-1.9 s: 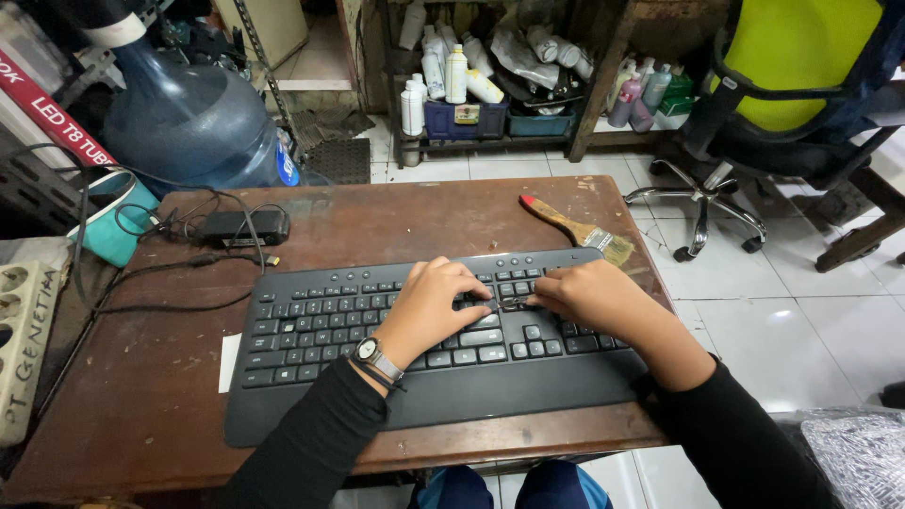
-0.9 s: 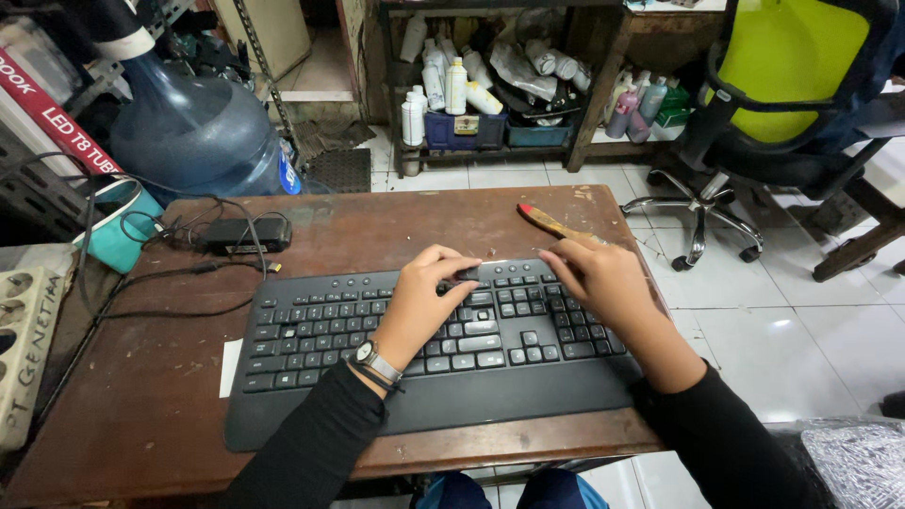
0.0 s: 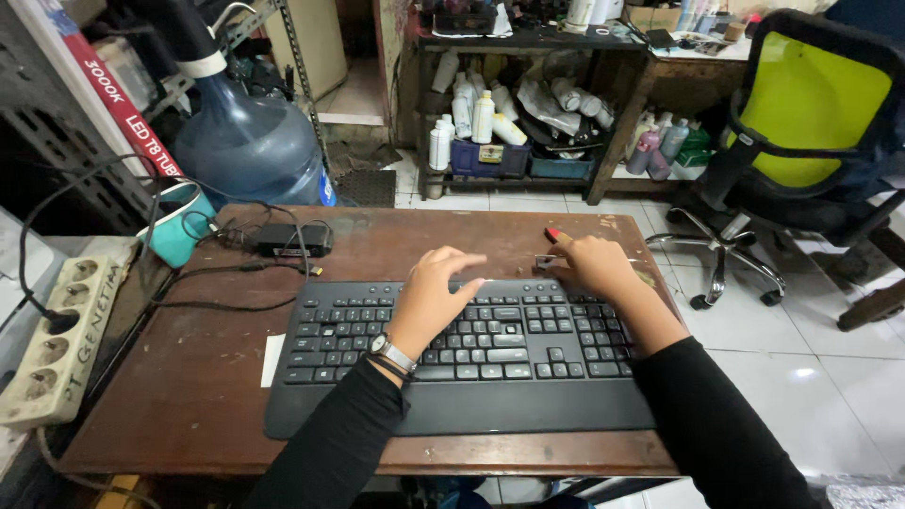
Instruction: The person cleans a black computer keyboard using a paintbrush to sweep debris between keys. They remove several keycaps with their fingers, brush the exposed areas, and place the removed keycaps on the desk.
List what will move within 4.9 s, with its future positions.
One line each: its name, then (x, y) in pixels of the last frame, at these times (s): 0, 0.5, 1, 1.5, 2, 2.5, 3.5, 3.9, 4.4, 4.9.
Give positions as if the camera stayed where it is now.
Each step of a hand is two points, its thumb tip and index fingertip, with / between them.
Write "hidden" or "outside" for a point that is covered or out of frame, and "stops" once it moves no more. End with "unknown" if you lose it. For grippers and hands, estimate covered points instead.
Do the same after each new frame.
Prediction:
metal tweezers: (546, 256) (523, 305) (526, 318) (521, 321) (523, 281) (516, 280) (517, 260) (507, 318) (505, 320) (511, 277)
black keycap: hidden hidden hidden hidden (491, 290) (499, 285) (515, 263) stops
left hand: (480, 284)/(485, 259) (482, 319)/(488, 309) (491, 328)/(493, 315) (491, 334)/(493, 317) (496, 305)/(502, 284) (495, 297)/(493, 232) (470, 294)/(473, 284) (476, 329)/(477, 316) (478, 335)/(476, 319) (481, 301)/(485, 278)
right hand: (553, 269)/(552, 255) (546, 303)/(548, 297) (545, 319)/(548, 311) (542, 321)/(540, 319) (520, 298)/(521, 279) (505, 292)/(501, 275) (533, 263)/(538, 261) (524, 314)/(531, 309) (524, 320)/(525, 318) (516, 282)/(522, 277)

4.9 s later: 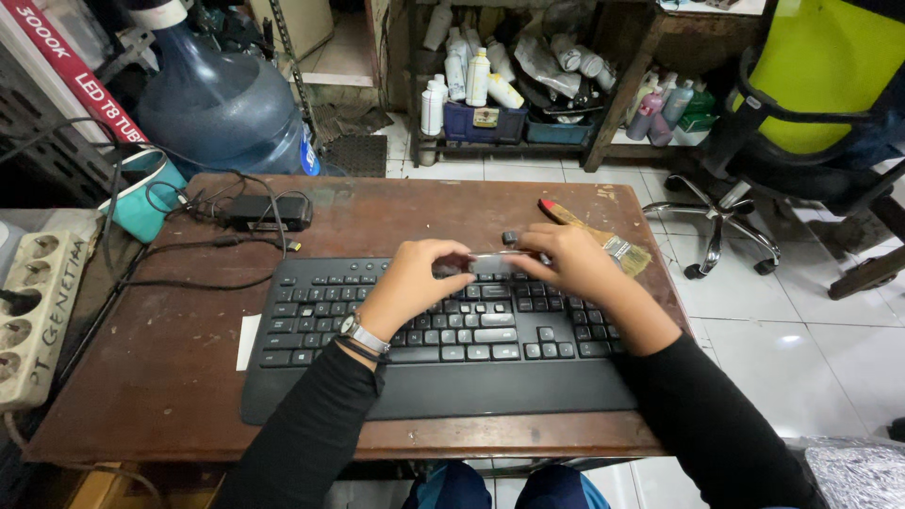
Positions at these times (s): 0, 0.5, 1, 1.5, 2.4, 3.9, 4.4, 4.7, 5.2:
metal tweezers: (502, 254) (482, 263) (479, 232) (491, 236) (488, 300) (478, 227) (470, 293) stops
black keycap: (460, 262) (473, 256) (488, 235) stops
left hand: (470, 280)/(475, 255) (470, 266)/(469, 198) (435, 235)/(411, 180) (445, 280)/(449, 270) (449, 316)/(449, 297) (420, 235)/(414, 217) (432, 307)/(433, 298) stops
right hand: (507, 259)/(514, 254) (483, 268)/(477, 249) (490, 247)/(495, 226) (516, 244)/(517, 242) (507, 299)/(514, 297) (481, 243)/(482, 226) (494, 294)/(490, 284) (507, 296)/(500, 282) (497, 297)/(497, 289)

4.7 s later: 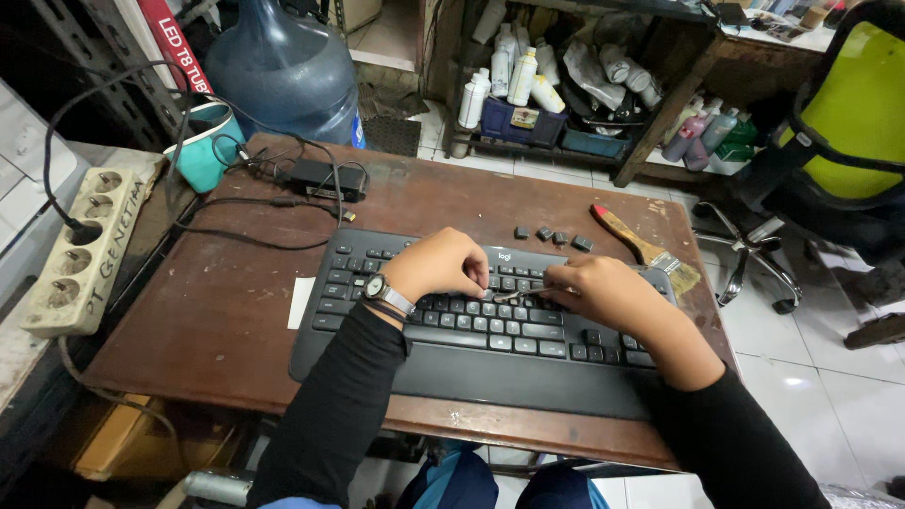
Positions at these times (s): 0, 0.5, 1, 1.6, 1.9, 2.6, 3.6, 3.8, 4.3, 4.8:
metal tweezers: (526, 291) (521, 291) (519, 293) (555, 246) (530, 243) (513, 219) (504, 292) (503, 292) (503, 291) (547, 222)
black keycap: hidden hidden hidden (500, 254) (509, 246) (501, 233) stops
left hand: (481, 298)/(482, 288) (480, 301)/(482, 287) (483, 306)/(482, 287) (499, 269)/(501, 247) (510, 261)/(516, 205) (462, 210)/(439, 156) (464, 296)/(468, 283) (464, 300)/(467, 286) (471, 299)/(470, 280) (490, 234)/(497, 211)
right hand: (554, 295)/(548, 280) (546, 294)/(548, 286) (542, 297)/(544, 294) (550, 260)/(553, 249) (521, 255)/(515, 243) (511, 241)/(515, 227) (523, 293)/(524, 288) (525, 296)/(527, 290) (523, 290)/(529, 292) (546, 241)/(552, 233)

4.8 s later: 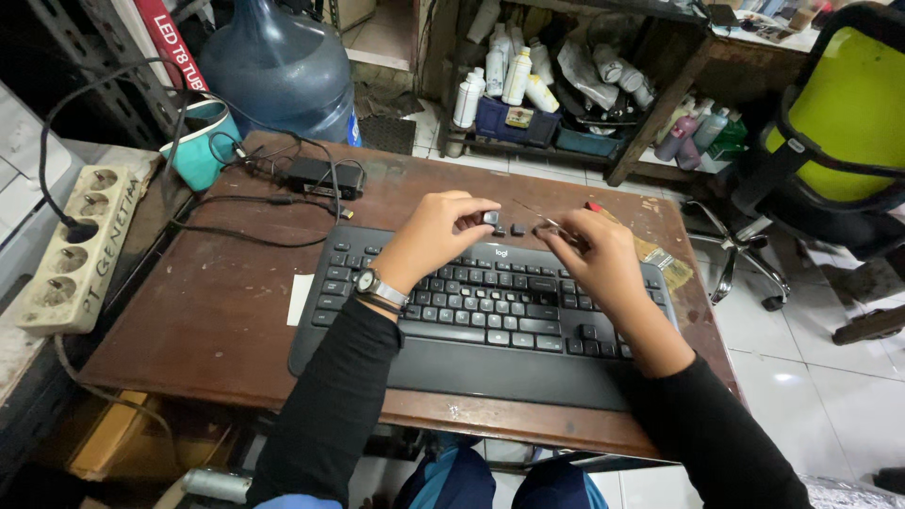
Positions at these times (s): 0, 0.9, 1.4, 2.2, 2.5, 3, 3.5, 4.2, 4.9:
metal tweezers: (544, 219) (481, 198) (481, 209) (488, 286) (482, 287) (519, 246) (520, 251) (547, 246) (550, 233)
black keycap: hidden hidden hidden hidden hidden hidden hidden (533, 238) (470, 216)
left hand: (489, 230)/(496, 208) (457, 216)/(456, 210) (457, 224)/(451, 220) (449, 295)/(452, 280) (450, 293)/(454, 280) (458, 275)/(462, 267) (480, 295)/(483, 286) (526, 235)/(529, 227) (468, 222)/(471, 209)
right hand: (544, 237)/(549, 230) (484, 220)/(489, 204) (494, 221)/(500, 221) (509, 292)/(511, 284) (508, 289)/(513, 289) (538, 254)/(541, 251) (533, 258)/(537, 257) (538, 248)/(539, 229) (553, 241)/(549, 219)

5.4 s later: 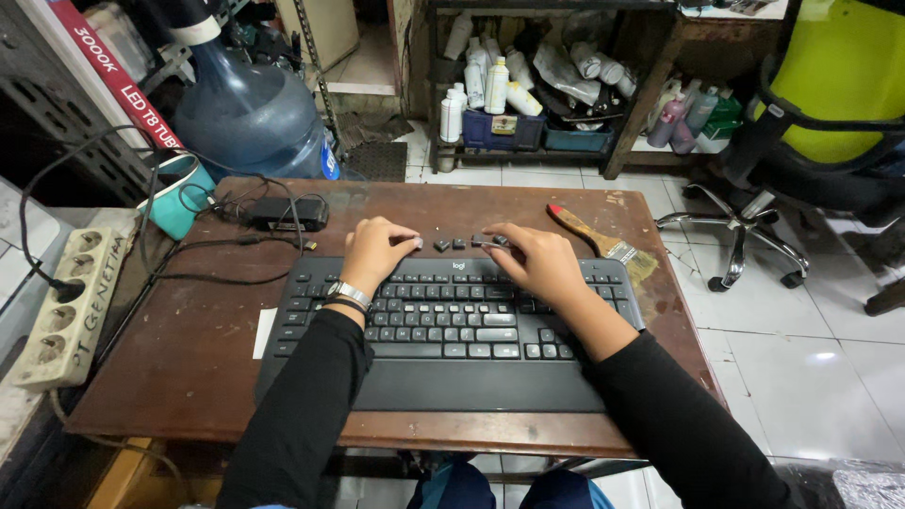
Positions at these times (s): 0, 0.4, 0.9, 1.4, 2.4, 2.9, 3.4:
metal tweezers: (489, 245) (481, 234) (480, 241) (480, 239) (484, 238) (531, 212) (545, 218)
black keycap: (441, 245) (441, 245) (441, 245) (441, 245) (456, 240) (466, 241) (466, 241)
black keycap: (417, 242) (414, 245) (417, 245) (428, 245) (443, 244) (452, 243) (456, 242)
left hand: (416, 243)/(416, 236) (409, 241)/(410, 236) (410, 242)/(414, 237) (422, 241)/(427, 236) (439, 240)/(440, 237) (447, 239)/(448, 236) (451, 237)/(453, 233)
right hand: (492, 253)/(487, 232) (493, 248)/(489, 228) (492, 251)/(488, 232) (492, 250)/(488, 233) (495, 248)/(492, 233) (540, 227)/(543, 216) (552, 235)/(560, 223)

